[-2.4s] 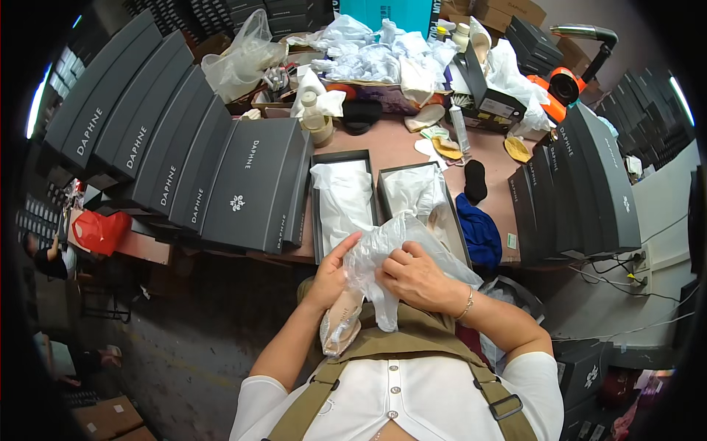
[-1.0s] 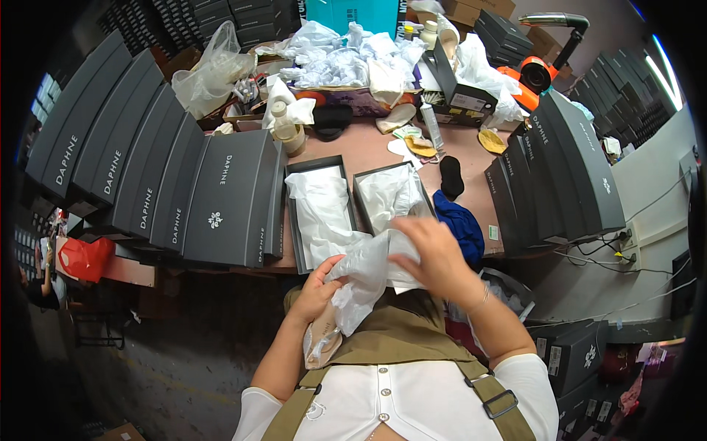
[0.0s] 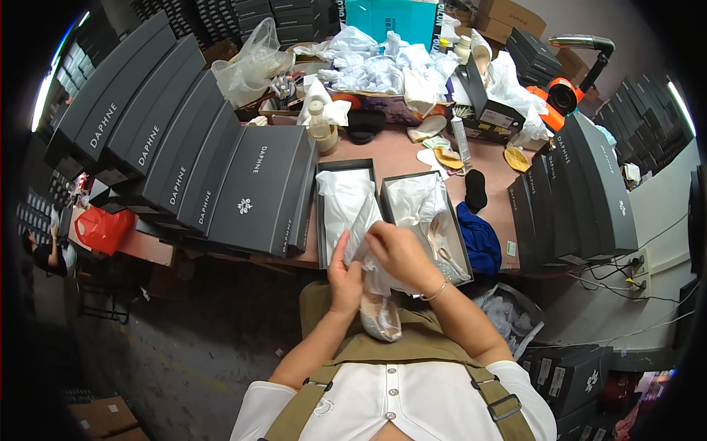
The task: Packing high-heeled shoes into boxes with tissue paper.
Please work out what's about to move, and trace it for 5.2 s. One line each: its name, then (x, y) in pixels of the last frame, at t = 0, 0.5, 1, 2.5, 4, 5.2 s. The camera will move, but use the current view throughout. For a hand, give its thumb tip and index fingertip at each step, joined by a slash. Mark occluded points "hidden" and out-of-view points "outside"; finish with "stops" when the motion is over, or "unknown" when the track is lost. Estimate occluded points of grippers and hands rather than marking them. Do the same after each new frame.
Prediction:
silver high-heeled shoe: (373, 284) (378, 301) (376, 302) (387, 282) (437, 225) (418, 271)
white tissue paper sheet: (369, 245) (372, 265) (367, 261) (382, 238) (430, 180) (386, 234)
white fabric shoe bag: (342, 204) (342, 204) (342, 204) (342, 204) (349, 233) (397, 203)
left hand: (359, 263)/(349, 232) (369, 265)/(355, 234) (360, 269)/(351, 235) (379, 257)/(373, 227) (334, 184)/(319, 180) (367, 237)/(386, 216)
right hand: (369, 239)/(373, 237) (393, 301)/(385, 268) (380, 292)/(374, 275) (403, 261)/(400, 228) (466, 274)/(429, 249) (469, 302)/(421, 279)

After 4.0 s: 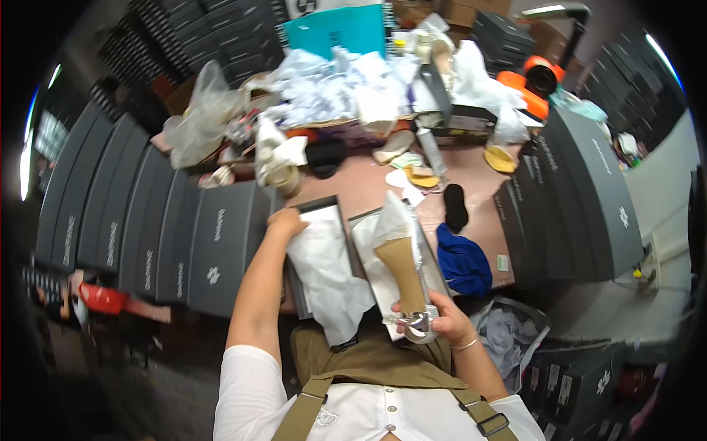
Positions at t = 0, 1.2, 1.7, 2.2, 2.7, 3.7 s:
silver high-heeled shoe: (404, 271) (383, 328) (385, 303) (375, 280) (333, 276) hidden
white tissue paper sheet: (392, 223) (344, 295) hidden hidden hidden hidden
white fabric shoe bag: (329, 273) (348, 266) (332, 266) (357, 273) (325, 273) (338, 298)
silver high-heeled shoe: (414, 275) (414, 275) (414, 275) (414, 275) (414, 275) (387, 274)
left hand: (308, 224)/(293, 222) (327, 297)/(342, 276) (333, 317)/(350, 292) (377, 366)/(392, 356) (358, 351)/(376, 336) (388, 268)/(397, 265)
right hand: (436, 325)/(402, 294) (436, 359)/(391, 330) (426, 330)/(383, 310) (370, 282)/(349, 267) (326, 276)/(313, 265) (398, 360)/(397, 314)

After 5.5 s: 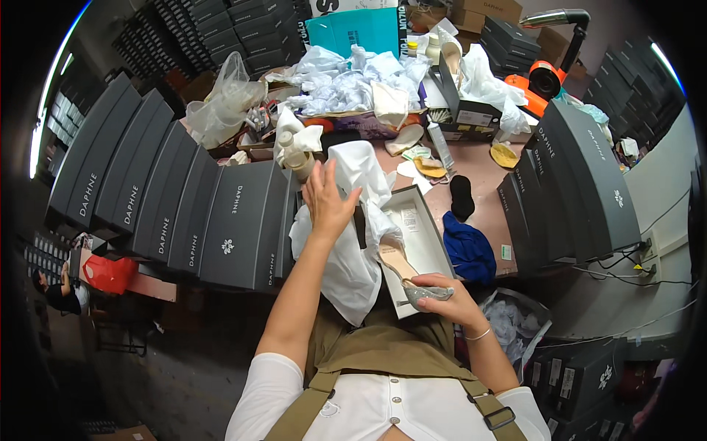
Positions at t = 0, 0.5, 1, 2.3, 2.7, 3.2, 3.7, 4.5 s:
white fabric shoe bag: (345, 276) (345, 276) (345, 276) (345, 276) (345, 276) (296, 259) (284, 276) (516, 256)
silver high-heeled shoe: (398, 262) (425, 266) (422, 236) (477, 251) hidden hidden hidden hidden
white fabric shoe bag: (356, 168) (384, 170) (381, 199) (474, 244) (511, 224) (490, 222) stops
left hand: (362, 189)/(334, 158) (363, 162)/(366, 151) (351, 211)/(352, 203) (448, 329)/(461, 322) (433, 335)/(440, 307) (308, 292)/(305, 286) (292, 268)/(321, 258) (408, 269)/(428, 256)
right hand: (420, 303)/(417, 283) (469, 296)/(444, 282) (484, 243)/(443, 237) (469, 271)/(468, 250) (493, 245)/(498, 237) (349, 264)/(335, 242) (351, 300)/(341, 301) (533, 293)/(524, 274)

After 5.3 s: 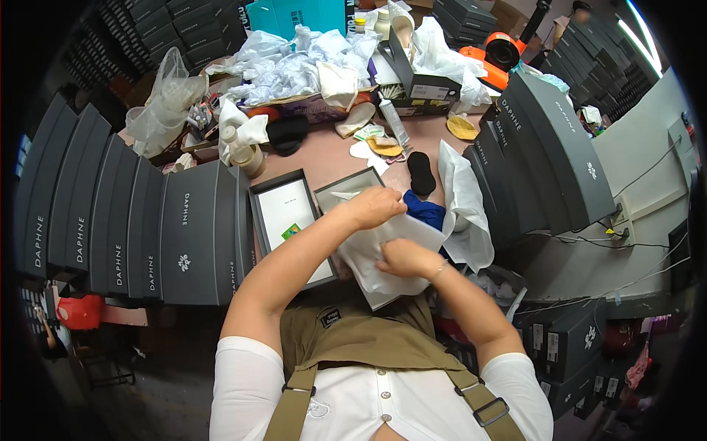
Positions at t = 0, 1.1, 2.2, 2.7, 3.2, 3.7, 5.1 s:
white fabric shoe bag: (387, 251) (379, 236) (379, 236) (379, 236) hidden hidden hidden
white fabric shoe bag: (466, 207) (473, 197) (428, 241) (367, 214) (363, 228) (368, 239) hidden
gray shoebox base: (370, 234) (370, 234) (370, 234) (370, 234) (370, 234) (377, 238) (636, 215)
gray DAPHNE shoebox lid: (289, 226) (289, 226) (289, 226) (289, 226) (289, 226) (291, 218) (632, 161)
left hand: (388, 210)/(396, 210) (420, 198)/(436, 213) (401, 234)/(405, 227) (362, 251)/(369, 233) (366, 261)/(366, 252) (311, 247)/(306, 252) (619, 178)/(587, 133)
right hand: (382, 269)/(392, 261) (493, 163)/(489, 155) (456, 256)/(430, 231) (375, 224)/(369, 204) (370, 235)/(370, 215) (397, 236)/(412, 204) (655, 194)/(640, 158)

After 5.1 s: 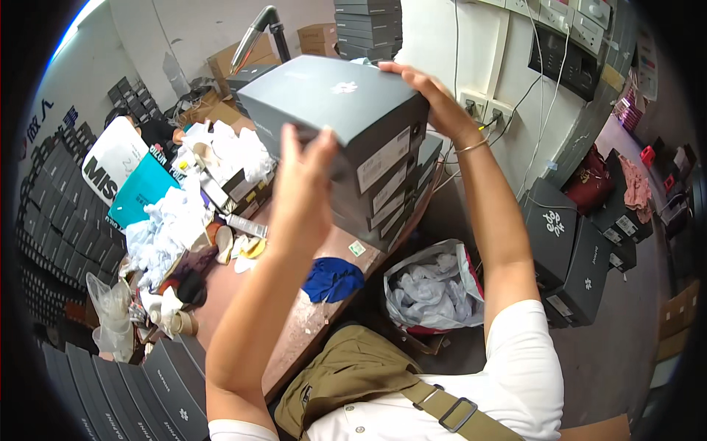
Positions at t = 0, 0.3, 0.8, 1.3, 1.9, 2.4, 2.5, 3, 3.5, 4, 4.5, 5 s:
gray shoebox base: (342, 149) (340, 139) (320, 115) stops
gray DAPHNE shoebox lid: (331, 97) (327, 95) (345, 77) stops
gray shoebox base: (204, 391) (204, 391) (204, 391) (204, 391) (193, 389) (266, 343) (259, 339) (245, 347) (234, 350) stops
gray DAPHNE shoebox lid: (166, 399) (166, 399) (166, 399) (166, 399) (173, 403) (252, 341) (246, 336) (172, 396) stops
white fabric shoe bag: hidden hidden hidden hidden hidden hidden hidden (266, 339) (266, 339) (281, 324) (271, 320) (234, 327)
left hand: (319, 135)/(298, 125) (272, 155)/(283, 162) (341, 192)/(341, 192) (256, 322)/(233, 309) (198, 424)/(186, 425) (255, 368)/(264, 363) (247, 365)/(257, 358) (208, 400)/(195, 396) (264, 327)/(261, 315) (272, 339)/(264, 336) (275, 344)/(264, 337) (259, 351)/(254, 337)
right hand: (413, 72)/(383, 63) (404, 105)/(386, 116) (404, 125)/(393, 131) (445, 235)/(435, 239) (203, 393)/(206, 372) (292, 320)/(297, 328) (289, 313)/(291, 323) (278, 336)/(259, 323) (278, 338)/(272, 333) (259, 310)/(262, 302) (255, 305)/(254, 300) (242, 303)/(238, 300)

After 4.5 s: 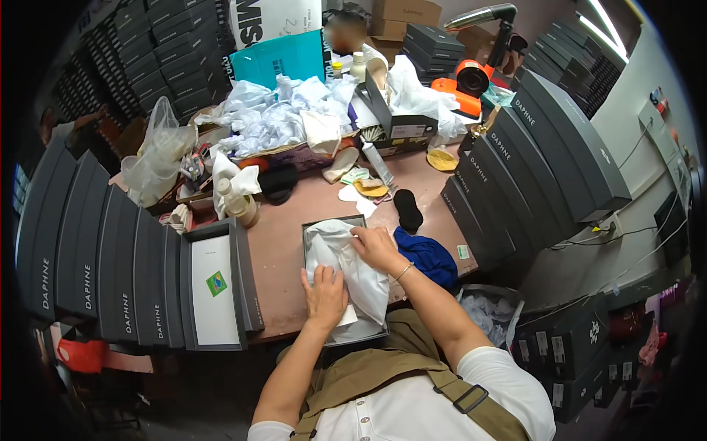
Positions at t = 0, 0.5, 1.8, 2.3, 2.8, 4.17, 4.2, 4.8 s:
white fabric shoe bag: (358, 265) (340, 255) (302, 296) (310, 311) (222, 279) (268, 267) stops
silver high-heeled shoe: hidden hidden (259, 245) (266, 263) (392, 252) (322, 335) (324, 333) (341, 326)
white tissue paper sheet: hidden hidden hidden hidden (353, 242) (275, 287) (276, 283) (313, 271)
left hand: (344, 289)/(338, 276) (354, 295)/(341, 274) (283, 346)/(302, 320) (291, 361)/(292, 314) (228, 305)/(222, 294) (302, 315)/(330, 313) (304, 315)/(331, 313) (334, 327)/(361, 327)
right hand: (352, 241)/(353, 236) (372, 239)/(369, 233) (340, 281)/(332, 286) (366, 321)/(358, 297) (422, 257)/(429, 233) (317, 290)/(306, 265) (322, 295)/(312, 275) (366, 255)/(361, 250)

